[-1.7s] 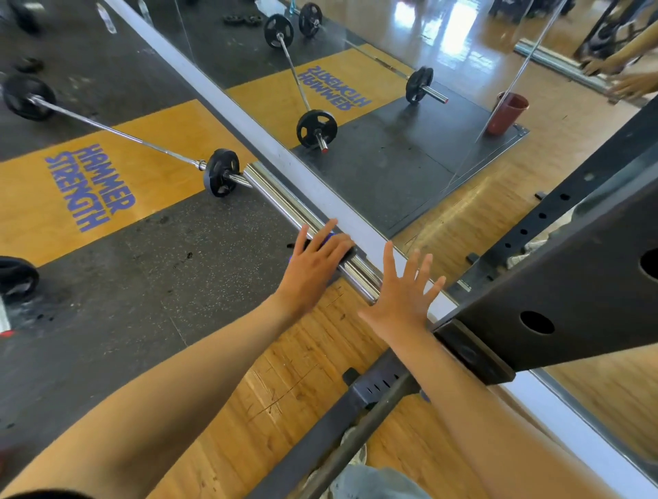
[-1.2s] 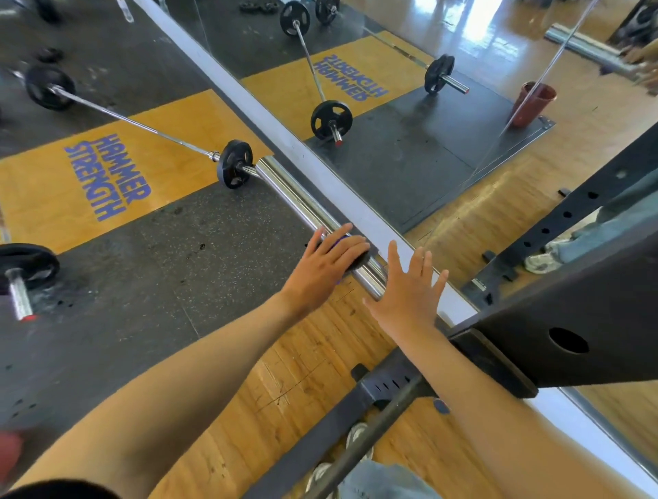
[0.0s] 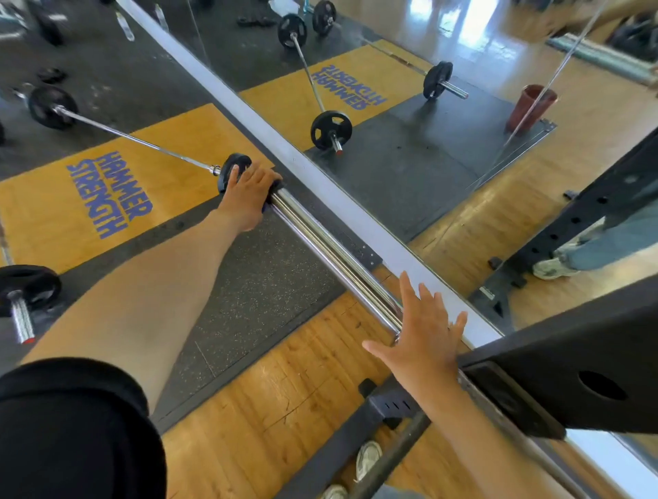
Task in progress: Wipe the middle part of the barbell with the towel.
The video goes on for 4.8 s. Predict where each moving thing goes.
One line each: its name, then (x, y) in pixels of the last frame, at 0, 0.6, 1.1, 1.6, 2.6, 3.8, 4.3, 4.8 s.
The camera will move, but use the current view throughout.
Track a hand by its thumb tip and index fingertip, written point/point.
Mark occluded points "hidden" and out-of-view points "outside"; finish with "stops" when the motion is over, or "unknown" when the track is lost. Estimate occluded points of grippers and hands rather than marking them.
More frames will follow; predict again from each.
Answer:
blue towel with black trim: (263, 191) (286, 214) (328, 249) (343, 263) (346, 270) (348, 279) (332, 252) (274, 200)
left hand: (259, 202)/(276, 178) (284, 224)/(299, 201) (311, 260)/(343, 243) (332, 275)/(359, 256) (333, 282)/(363, 259) (333, 292)/(366, 265) (326, 273)/(345, 248) (266, 210)/(287, 189)
right hand: (360, 335)/(409, 267) (371, 337)/(426, 266) (367, 330)/(425, 267) (369, 333)/(433, 264) (374, 339)/(434, 272) (371, 343)/(424, 277) (377, 340)/(422, 283) (372, 338)/(415, 286)

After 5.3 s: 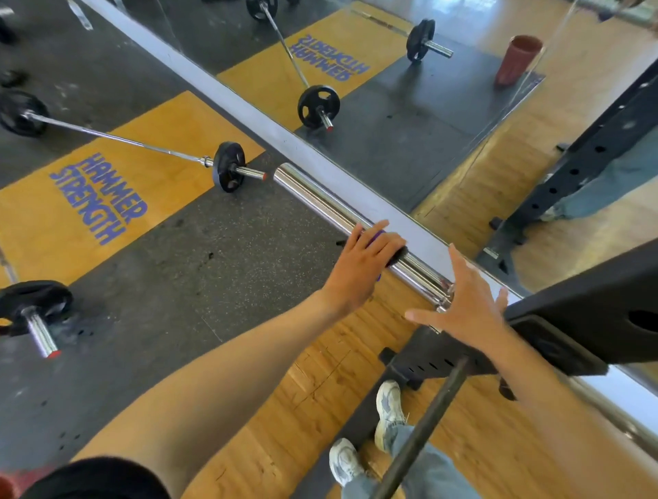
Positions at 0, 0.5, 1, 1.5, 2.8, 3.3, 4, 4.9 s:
blue towel with black trim: (382, 250) (422, 276) (421, 275) (396, 262) (298, 185) (287, 176) (367, 235) (357, 229)
left hand: (369, 265)/(400, 238) (411, 296)/(444, 269) (407, 293)/(437, 267) (389, 276)/(418, 254) (297, 197)/(309, 177) (283, 187)/(299, 169) (366, 257)/(384, 228) (356, 252)/(375, 223)
right hand: (405, 309)/(453, 245) (416, 314)/(478, 254) (415, 313)/(479, 254) (418, 311)/(479, 255) (415, 304)/(455, 272) (415, 310)/(458, 266) (415, 307)/(456, 275) (418, 309)/(477, 253)

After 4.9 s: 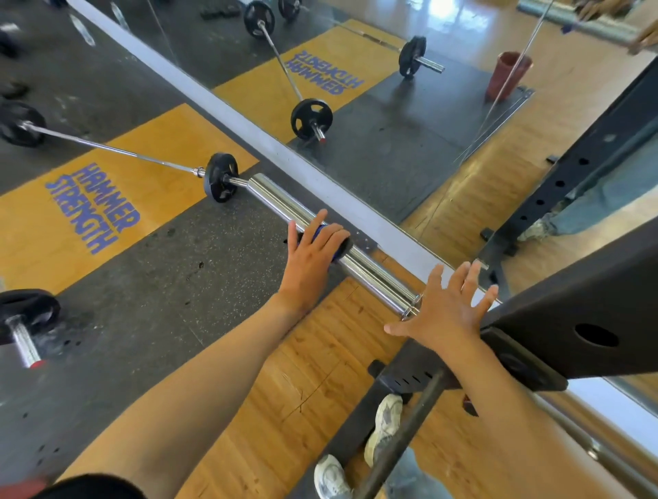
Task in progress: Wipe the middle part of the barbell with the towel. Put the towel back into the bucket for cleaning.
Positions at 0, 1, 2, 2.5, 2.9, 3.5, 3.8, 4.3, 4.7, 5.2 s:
blue towel with black trim: (327, 240) (353, 260) (343, 248) (388, 309) (308, 401) outside outside hidden hidden hidden
left hand: (326, 262)/(344, 234) (357, 278)/(375, 256) (350, 263)/(362, 247) (373, 338)/(401, 291) (302, 426)/(304, 373) outside outside unknown
right hand: (385, 320)/(445, 264) (383, 325)/(435, 275) (395, 323)/(424, 285) (380, 347)/(424, 268) (345, 429)/(345, 344) outside outside unknown

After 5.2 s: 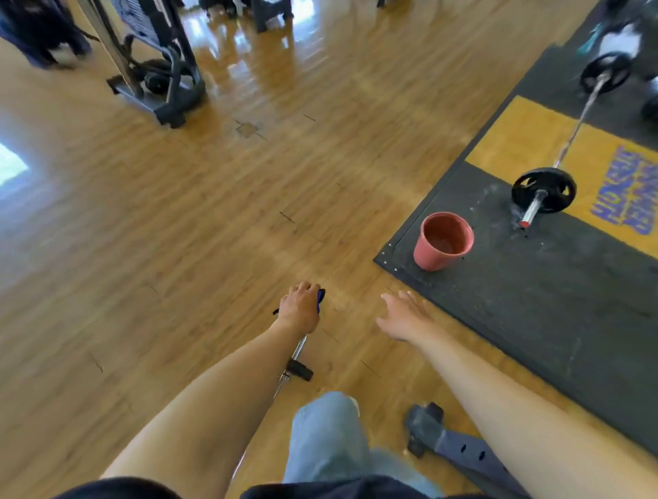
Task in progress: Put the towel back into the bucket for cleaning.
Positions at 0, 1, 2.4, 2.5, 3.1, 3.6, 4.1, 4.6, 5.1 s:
blue towel with black trim: (314, 300) (437, 187) (438, 231) (438, 233) (454, 219) (449, 224) (445, 232) (442, 233) (441, 228)
left hand: (308, 309)/(315, 290) (429, 193)/(447, 176) (429, 246)/(447, 238) (433, 240)/(451, 233) (442, 221)/(460, 212) (440, 221)/(451, 220) (438, 228)/(443, 228) (436, 227)/(443, 227) (426, 221)/(447, 216)
right hand: (376, 317)/(383, 294) (441, 196)/(457, 190) (430, 248)/(449, 243) (431, 243)/(452, 239) (452, 220)/(454, 216) (448, 224)/(453, 224) (440, 233)/(443, 228) (439, 232)/(443, 231) (442, 232)/(447, 234)

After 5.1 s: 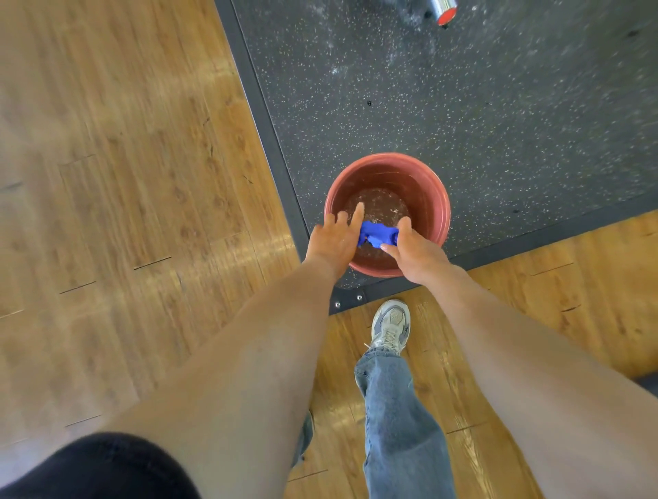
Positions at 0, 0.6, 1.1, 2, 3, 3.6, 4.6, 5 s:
blue towel with black trim: (377, 235) (383, 220) (390, 219) (393, 217) (403, 234) (392, 250) (362, 219) (369, 210)
left hand: (338, 245)/(359, 197) (356, 230)/(364, 214) (369, 226)/(358, 222) (349, 197)/(337, 208) (349, 217)/(343, 225) (345, 238)/(348, 229) (366, 204)/(388, 194) (366, 204)/(373, 197)
right hand: (387, 241)/(400, 237) (382, 221)/(400, 215) (394, 215)/(403, 214) (455, 196)/(445, 209) (452, 204)/(471, 179) (423, 268)/(419, 233) (357, 229)/(373, 217) (377, 225)/(378, 237)

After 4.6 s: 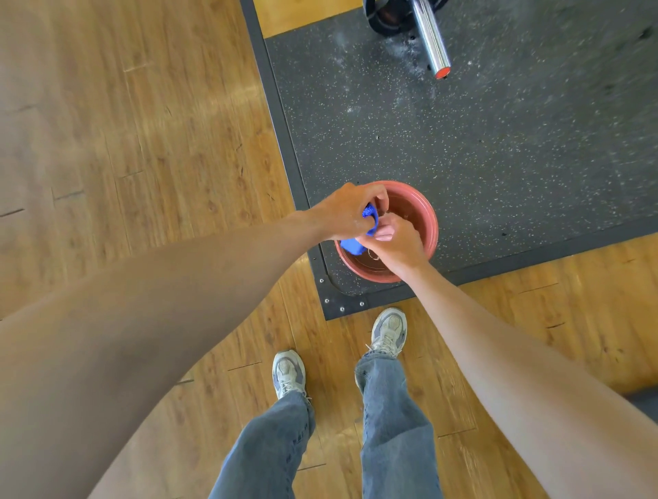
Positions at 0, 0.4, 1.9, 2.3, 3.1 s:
blue towel with black trim: (361, 230) (366, 224) (375, 248) (355, 246) (337, 238)
left hand: (364, 219)/(380, 212) (364, 219)/(370, 214) (355, 246)/(352, 246) (335, 230)/(327, 234) (322, 234)/(308, 214)
right hand: (357, 238)/(370, 230) (372, 236)/(372, 244) (397, 245)/(396, 244) (371, 230)/(370, 235) (349, 230)/(358, 223)

